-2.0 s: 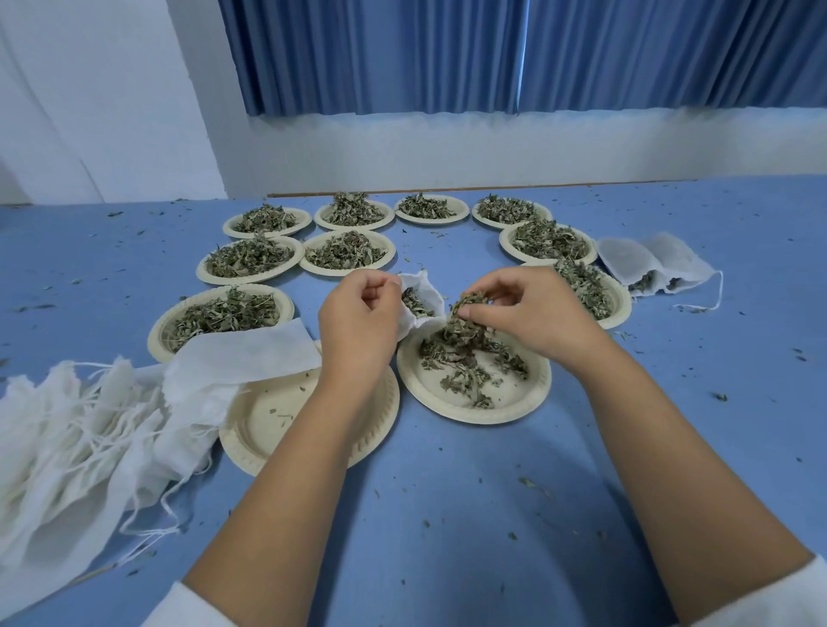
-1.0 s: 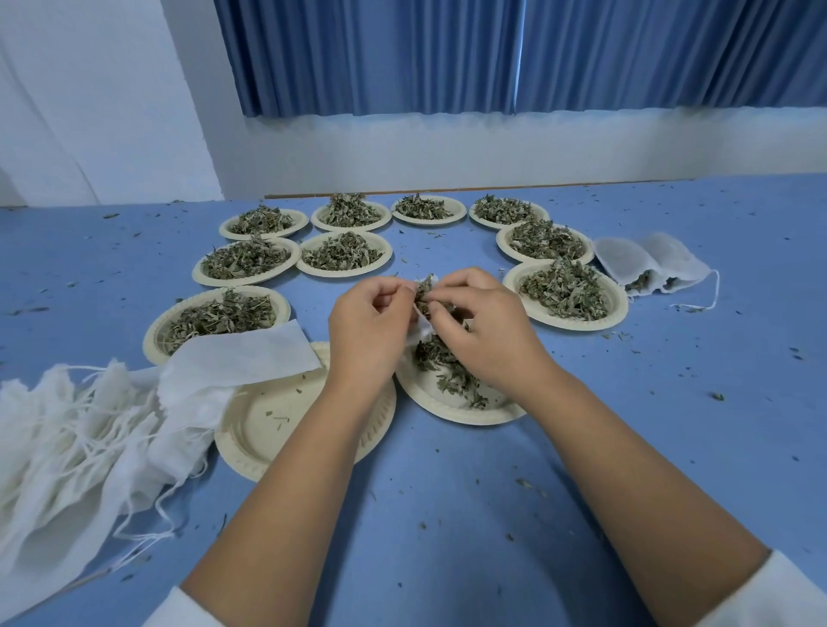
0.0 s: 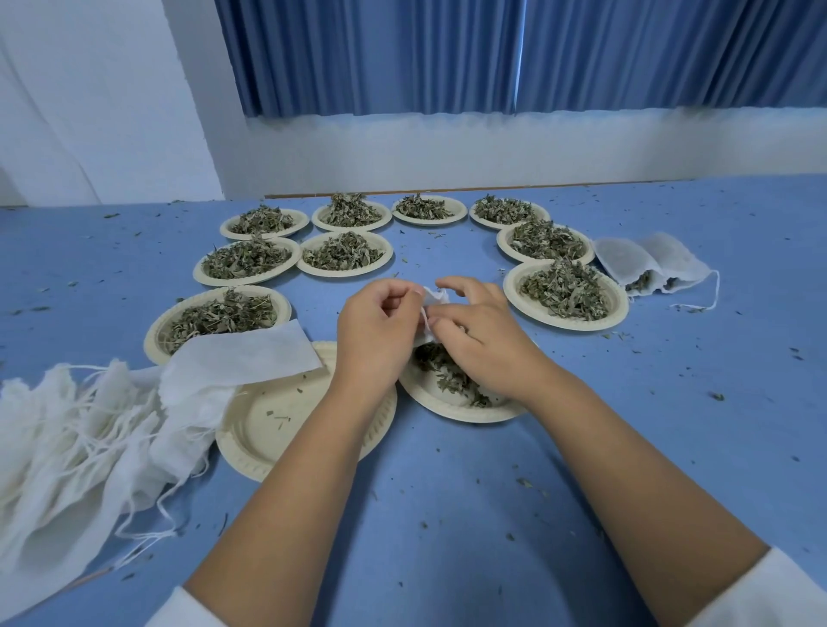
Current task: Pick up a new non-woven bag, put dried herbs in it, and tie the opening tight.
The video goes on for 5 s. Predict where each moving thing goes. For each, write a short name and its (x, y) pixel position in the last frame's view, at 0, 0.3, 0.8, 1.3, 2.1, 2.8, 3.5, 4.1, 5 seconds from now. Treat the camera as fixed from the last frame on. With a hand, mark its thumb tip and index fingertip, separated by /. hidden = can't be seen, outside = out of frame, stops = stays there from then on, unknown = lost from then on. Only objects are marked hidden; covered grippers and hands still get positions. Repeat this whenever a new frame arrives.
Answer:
white non-woven bag with herbs: (429, 313) (425, 311) (425, 311) (429, 319) (430, 315) (419, 311) (412, 303) (434, 322) (431, 316)
bunch of dried herbs: (429, 308) (428, 311) (427, 312) hidden hidden (446, 353) (460, 335) (438, 291) (434, 312)
left hand: (415, 289)/(427, 295) (403, 283)/(413, 287) (402, 283)/(414, 287) (413, 293)/(427, 297) (408, 292)/(420, 296) (392, 286)/(405, 292) (381, 282)/(397, 283) (411, 291)/(425, 293) (413, 290)/(424, 294)
right hand: (432, 319)/(412, 336) (442, 304)/(438, 305) (448, 280)/(431, 317) (439, 288)/(407, 321) (448, 304)/(437, 313) (418, 363)/(441, 345) (443, 332)/(447, 326) (431, 292)/(434, 282) (445, 310)/(444, 301)

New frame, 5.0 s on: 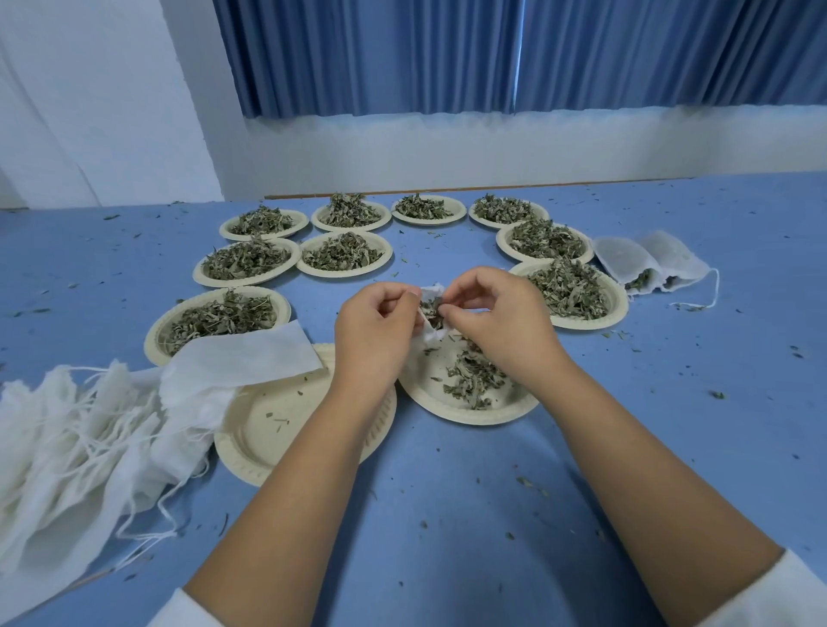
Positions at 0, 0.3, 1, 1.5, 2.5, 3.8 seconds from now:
bunch of dried herbs: (433, 312) (441, 323) (460, 347) (472, 363) (472, 317) (433, 308)
right hand: (444, 310)/(443, 301) (434, 326)/(420, 340) (444, 330)/(422, 352) (454, 355)/(446, 333) (451, 317)/(457, 303) (421, 312)/(424, 299)

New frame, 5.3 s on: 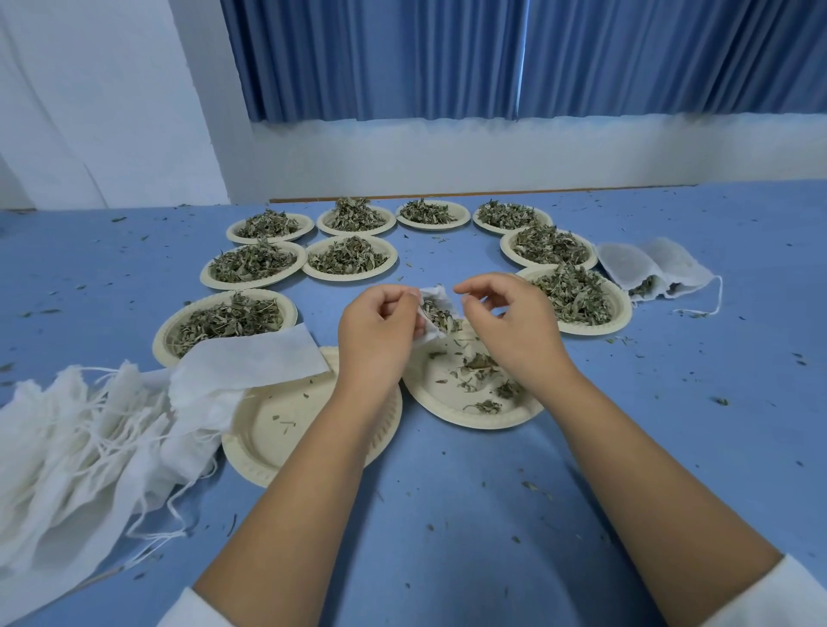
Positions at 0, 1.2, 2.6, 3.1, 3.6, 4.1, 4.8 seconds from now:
right hand: (466, 297)/(452, 291) (445, 320)/(425, 337) (479, 328)/(450, 324) (501, 338)/(454, 354) (504, 344)/(470, 354) (491, 354)/(466, 365) (471, 359)/(453, 353)

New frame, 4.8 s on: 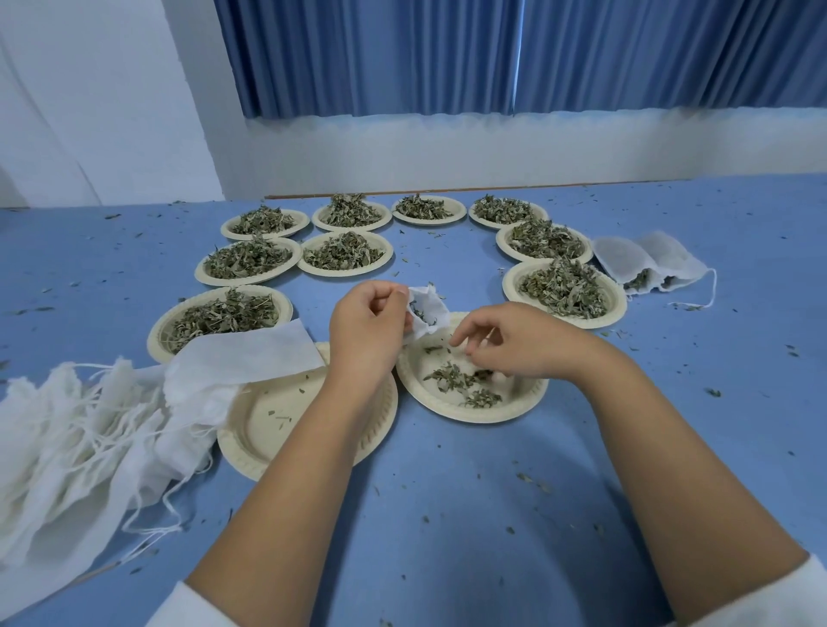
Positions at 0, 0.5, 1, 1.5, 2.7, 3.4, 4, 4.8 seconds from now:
bunch of dried herbs: hidden (452, 375) (459, 355) (444, 311) hidden hidden hidden hidden
left hand: (398, 287)/(410, 290) (398, 289)/(411, 293) (396, 288)/(408, 292) (420, 297)/(431, 298) (417, 294)/(427, 301) (411, 291)/(422, 298) (405, 287)/(416, 294) (395, 284)/(406, 287)
right hand: (466, 353)/(448, 347) (445, 397)/(423, 364) (444, 365)/(441, 362) (434, 325)/(431, 306) (441, 337)/(417, 341) (460, 388)/(458, 372) (449, 369)/(430, 338) (448, 340)/(445, 348)

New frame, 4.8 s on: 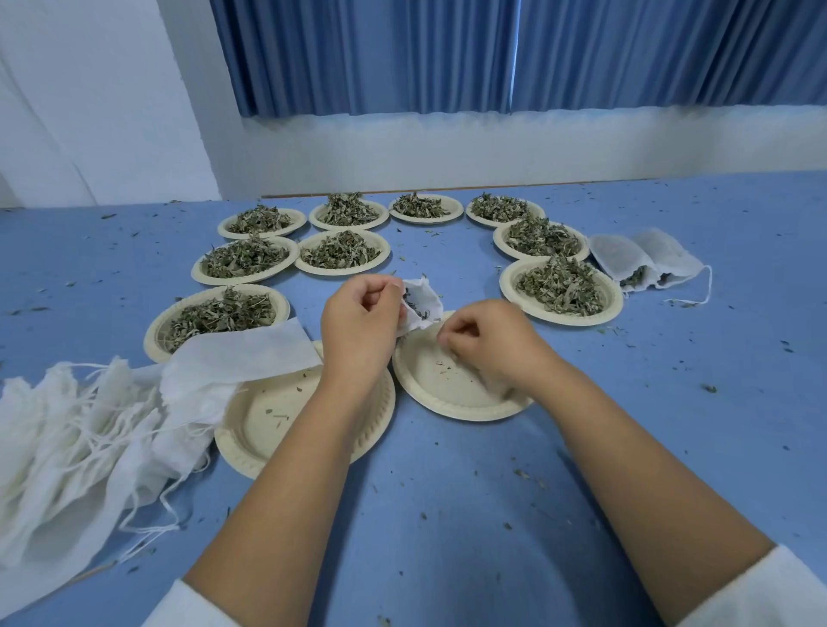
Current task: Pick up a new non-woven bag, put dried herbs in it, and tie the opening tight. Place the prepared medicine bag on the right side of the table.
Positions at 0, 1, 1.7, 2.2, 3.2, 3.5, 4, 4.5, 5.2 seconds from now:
white non-woven bag with herbs: (417, 304) (426, 305) (438, 320) (432, 311) (466, 275) (468, 276) (587, 227) (646, 237) (658, 232)
left hand: (392, 282)/(403, 285) (407, 284)/(418, 290) (423, 295)/(429, 303) (413, 289)/(422, 295) (463, 292)/(474, 275) (502, 307)/(516, 304) (599, 268)/(601, 244) (655, 268)/(647, 252) (610, 263)/(611, 241)
right hand: (445, 337)/(442, 346) (445, 316)/(413, 309) (444, 290)/(441, 294) (434, 315)/(429, 321) (486, 281)/(475, 289) (499, 255)/(521, 286) (613, 238)/(608, 252) (668, 254)/(672, 267) (623, 248)/(644, 248)

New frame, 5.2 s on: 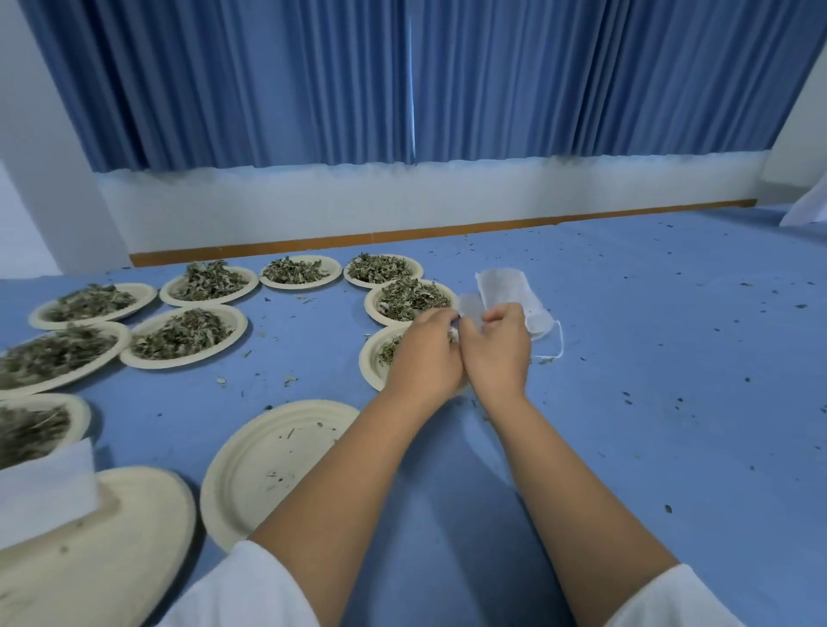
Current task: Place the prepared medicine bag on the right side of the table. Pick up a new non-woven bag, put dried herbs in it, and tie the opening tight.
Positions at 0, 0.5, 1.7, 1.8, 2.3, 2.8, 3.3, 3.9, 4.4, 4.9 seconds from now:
beige paper plate: (291, 476) (303, 475) (82, 568) (77, 572) (131, 557) (151, 561) (157, 551) (119, 546) (93, 559) (93, 559)
empty beige paper plate: (78, 553) (78, 553) (78, 553) (78, 553) (149, 556) (166, 560) (167, 554) (124, 551) (94, 566) (94, 566)
flat empty white non-woven bag: (39, 494) (39, 494) (39, 494) (39, 494) (39, 494) (127, 466) (120, 446) (65, 367) (59, 361) (73, 377)
paper plate heaped with herbs: (26, 433) (26, 433) (26, 433) (26, 433) (26, 433) (26, 433) (26, 433) (26, 433) (26, 433) (51, 449)
left hand: (452, 335)/(455, 310) (229, 438)/(257, 421) (17, 488)/(26, 498) outside/(38, 478) (10, 510)/(36, 443) outside outside outside outside outside
right hand: (465, 317)/(485, 316) (355, 425)/(372, 415) (157, 461)/(150, 468) (150, 469)/(147, 469) (181, 483)/(177, 472) (188, 482)/(177, 470) (198, 473)/(184, 465) (165, 479)/(163, 466) (66, 422)/(98, 437) (93, 413)/(115, 419)

